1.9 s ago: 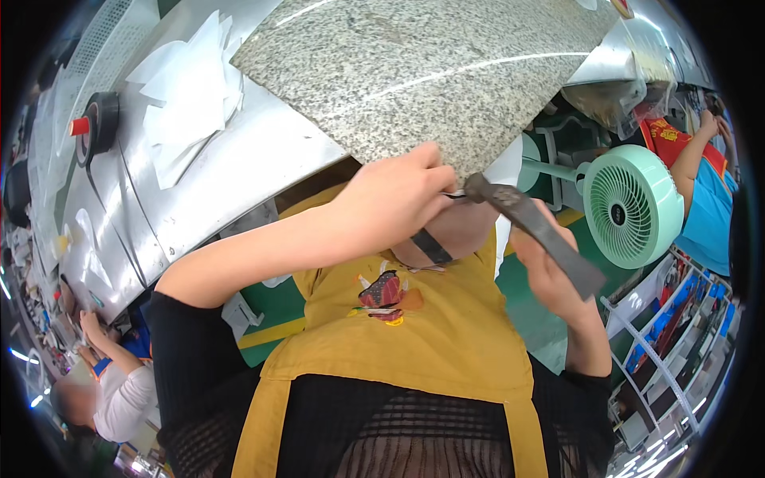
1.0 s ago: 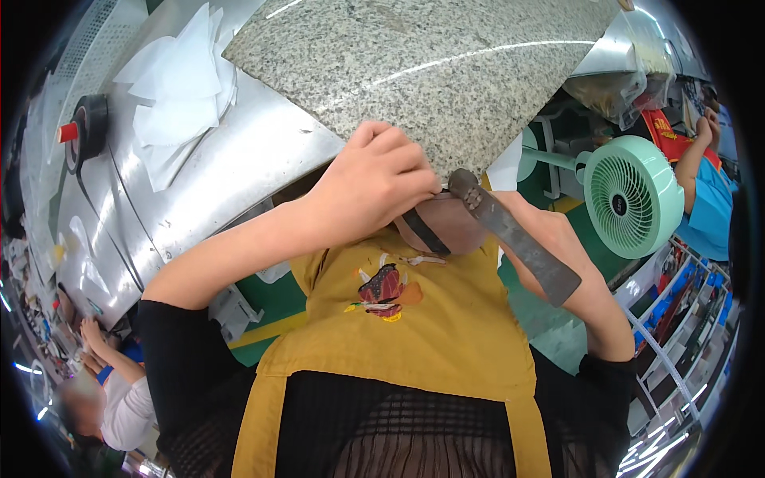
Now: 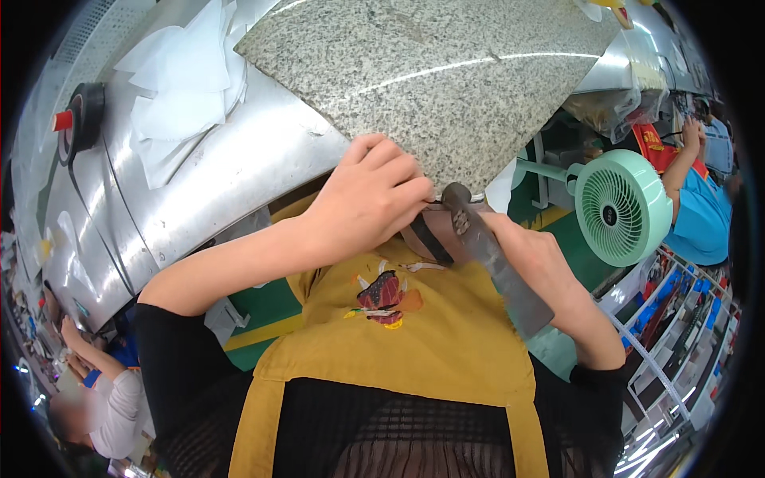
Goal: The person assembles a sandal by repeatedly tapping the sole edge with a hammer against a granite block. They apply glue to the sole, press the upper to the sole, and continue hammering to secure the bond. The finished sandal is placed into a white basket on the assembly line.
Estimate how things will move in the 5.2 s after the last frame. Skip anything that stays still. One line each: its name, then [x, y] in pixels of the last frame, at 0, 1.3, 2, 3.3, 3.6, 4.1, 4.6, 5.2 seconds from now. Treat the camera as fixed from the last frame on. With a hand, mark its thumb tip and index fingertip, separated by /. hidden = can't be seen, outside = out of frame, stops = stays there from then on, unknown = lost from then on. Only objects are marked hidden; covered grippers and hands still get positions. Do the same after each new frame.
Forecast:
metal hammer with wooden handle: [488, 251] [533, 218] [507, 236] [515, 224] [503, 226] [543, 212] [515, 235] [532, 220]
brown sandal upper with black strips: [435, 234] [452, 230] [449, 236] [443, 234] [442, 234] [451, 230] [449, 237] [442, 232]
left hand: [405, 207]/[421, 196] [444, 196]/[439, 189] [421, 205]/[442, 194] [405, 213]/[422, 204] [414, 206]/[421, 195] [450, 200]/[448, 188] [420, 211]/[442, 198] [412, 204]/[435, 197]
right hand: [483, 258]/[476, 222] [520, 231]/[512, 214] [504, 251]/[496, 209] [496, 257]/[485, 210] [489, 246]/[478, 208] [525, 228]/[514, 201] [511, 240]/[500, 208] [509, 252]/[501, 206]

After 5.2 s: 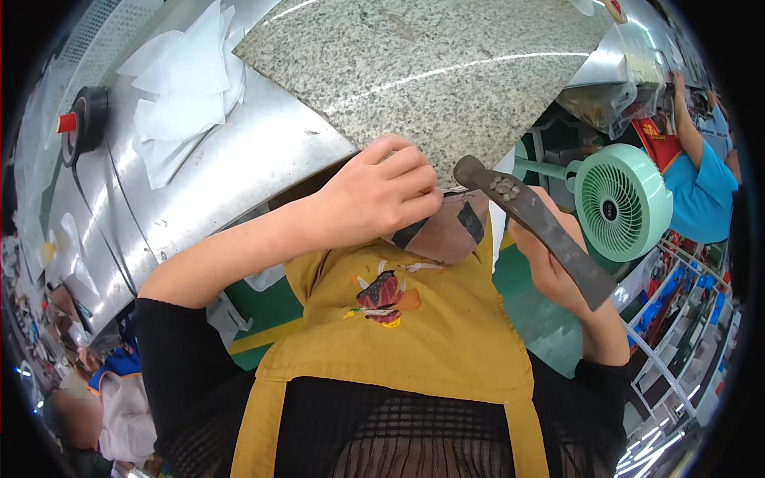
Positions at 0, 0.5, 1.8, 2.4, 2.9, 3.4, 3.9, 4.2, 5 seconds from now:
metal hammer with wooden handle: [528, 214] [523, 209] [517, 214] [527, 221] [533, 224] [514, 219] [528, 210] [520, 226] [486, 242]
left hand: [409, 202]/[432, 194] [410, 208]/[433, 197] [419, 206]/[425, 194] [426, 197]/[443, 184] [419, 203]/[443, 191] [411, 203]/[433, 189] stops
right hand: [506, 247]/[497, 200] [506, 230]/[498, 212] [500, 235]/[488, 207] [513, 228]/[507, 209] [514, 245]/[502, 200] [502, 236]/[493, 202] [509, 229]/[503, 199] [502, 246]/[490, 202] [478, 250]/[467, 213]

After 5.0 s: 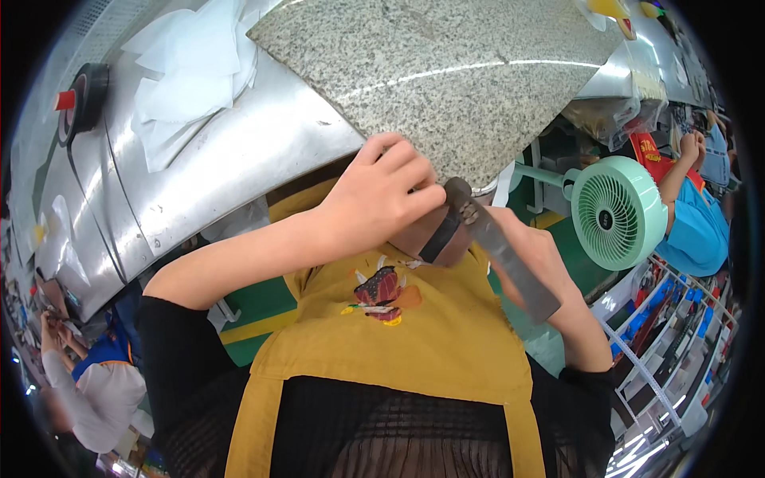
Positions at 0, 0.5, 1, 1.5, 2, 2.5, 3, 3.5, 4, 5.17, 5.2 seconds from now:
metal hammer with wooden handle: [494, 241] [532, 225] [529, 232] [527, 241] [528, 218] [529, 232] [505, 242] [513, 234] [552, 214] [502, 243] [505, 241]
brown sandal upper with black strips: [435, 233] [448, 228] [454, 230] [452, 231] [446, 231] [446, 232] [440, 237] [443, 236] [441, 229] [432, 232] [432, 231]
left hand: [418, 202]/[429, 195] [447, 195]/[452, 190] [433, 208]/[448, 200] [423, 212]/[441, 201] [430, 203]/[442, 195] [424, 207]/[440, 199] [429, 206]/[443, 199] [426, 211]/[431, 207] [436, 194]/[449, 189] [424, 202]/[438, 193] [417, 200]/[430, 191]
right hand: [485, 249]/[477, 211] [524, 230]/[515, 212] [511, 243]/[505, 211] [504, 249]/[499, 212] [509, 238]/[500, 207] [517, 238]/[510, 213] [499, 253]/[492, 212] [502, 254]/[492, 210] [526, 231]/[518, 204] [490, 252]/[493, 215] [492, 252]/[492, 214]

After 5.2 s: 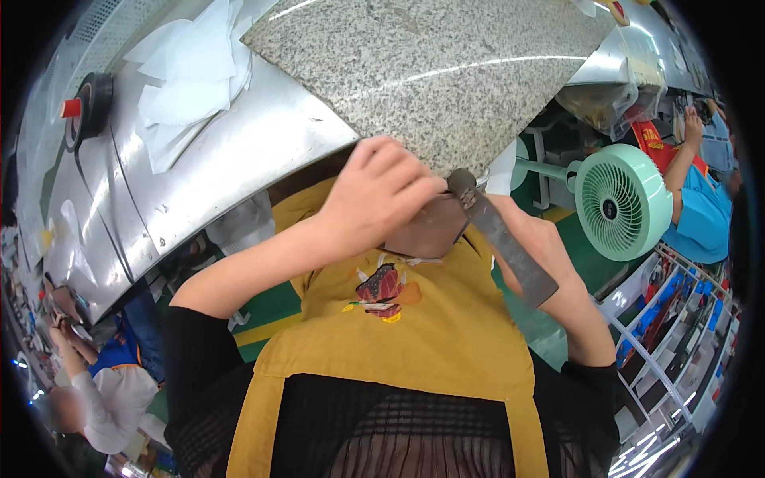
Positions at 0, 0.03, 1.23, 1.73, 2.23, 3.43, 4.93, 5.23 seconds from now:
metal hammer with wooden handle: [496, 234] [499, 232] [506, 221] [526, 209] [529, 206] [505, 228] [540, 200] [547, 196]
brown sandal upper with black strips: [426, 226] [425, 225] [416, 233] [424, 234] [425, 237] [415, 242] [403, 243] [399, 253]
left hand: [417, 196]/[429, 187] [410, 195]/[421, 185] [415, 204]/[404, 199] [421, 201]/[426, 190] [405, 214]/[441, 193] [413, 214]/[426, 203] [420, 203]/[421, 195] [444, 194]/[447, 185]
right hand: [484, 243]/[485, 206] [486, 244]/[485, 205] [490, 231]/[487, 205] [511, 215]/[506, 199] [513, 213]/[505, 192] [500, 239]/[485, 203] [515, 220]/[507, 199] [528, 212]/[517, 189]

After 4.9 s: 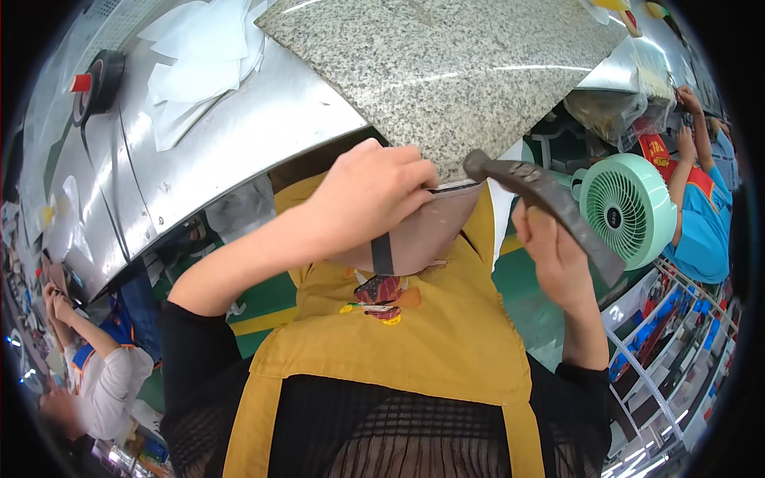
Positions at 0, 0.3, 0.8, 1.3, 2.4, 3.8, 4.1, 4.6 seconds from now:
metal hammer with wooden handle: [545, 197] [554, 194] [533, 221] [511, 224] [504, 215] [498, 97] stops
brown sandal upper with black strips: [404, 234] [399, 244] [414, 227] [409, 235] [406, 232] [387, 277] [393, 265] [396, 218]
left hand: [423, 195]/[425, 186] [448, 187]/[452, 177] [428, 187]/[434, 181] [413, 198]/[433, 186] [410, 198]/[425, 189] [398, 268]/[393, 250] [411, 252]/[409, 239] [441, 184]/[429, 177]
right hand: [519, 216]/[512, 195] [533, 209]/[522, 185] [509, 236]/[505, 196] [506, 233]/[496, 195] [493, 240]/[479, 198] [448, 260]/[447, 241] [453, 249]/[456, 232] [470, 197]/[472, 173]

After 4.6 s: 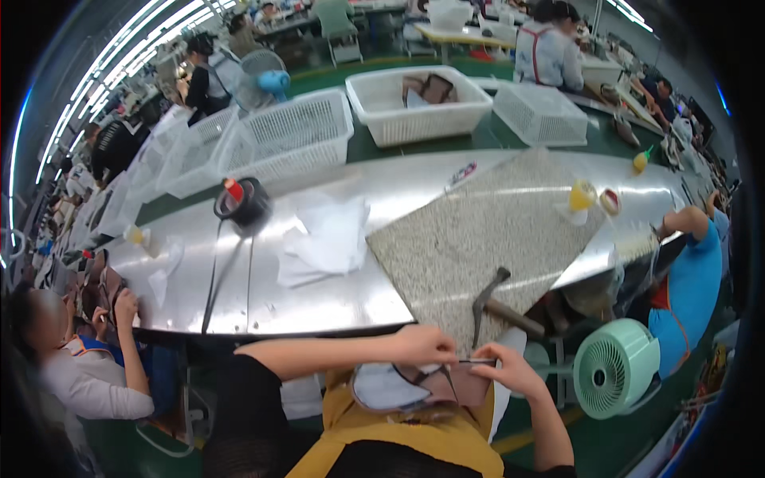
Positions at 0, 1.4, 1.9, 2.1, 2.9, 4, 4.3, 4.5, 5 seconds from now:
metal hammer with wooden handle: [493, 307] [523, 342] [504, 362] [514, 356] [499, 363] [495, 360] [489, 367] [491, 366] [494, 357]
left hand: [453, 362]/[447, 359] [445, 357]/[461, 349] [440, 361]/[463, 351] [441, 362]/[462, 352] [441, 363]/[458, 354] [439, 363]/[456, 355] [439, 362]/[451, 356] stops
right hand: [471, 370]/[476, 357] [511, 354]/[507, 341] [498, 375]/[493, 350] [496, 374]/[492, 343] [494, 373]/[485, 354] [491, 362]/[486, 350] [482, 370]/[479, 356] [476, 384]/[480, 355] [487, 369]/[481, 353]

